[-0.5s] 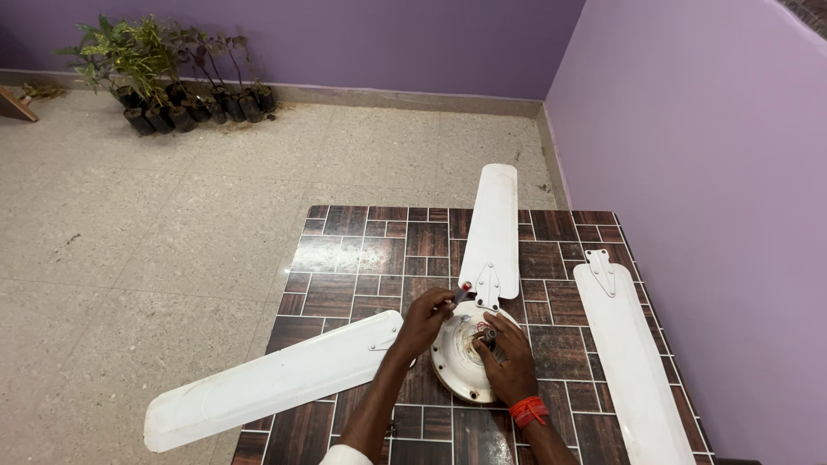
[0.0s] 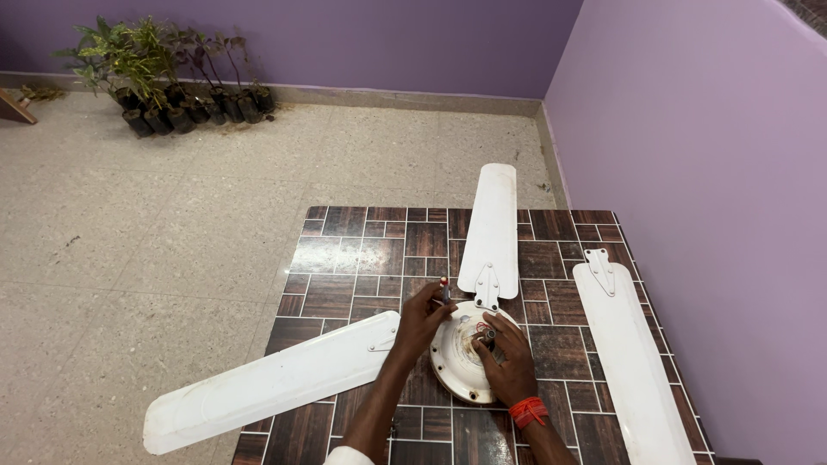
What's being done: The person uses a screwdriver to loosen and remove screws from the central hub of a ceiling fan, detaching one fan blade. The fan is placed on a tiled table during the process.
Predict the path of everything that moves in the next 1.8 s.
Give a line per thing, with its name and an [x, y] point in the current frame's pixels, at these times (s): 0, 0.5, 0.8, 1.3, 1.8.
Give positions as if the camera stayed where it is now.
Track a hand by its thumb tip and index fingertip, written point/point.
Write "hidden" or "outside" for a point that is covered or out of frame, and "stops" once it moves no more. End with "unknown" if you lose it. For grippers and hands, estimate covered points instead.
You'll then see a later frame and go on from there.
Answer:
left hand: [452, 305]/[448, 288] [454, 305]/[444, 282] [457, 305]/[448, 266] [443, 285]/[450, 274] [451, 288]/[457, 274]

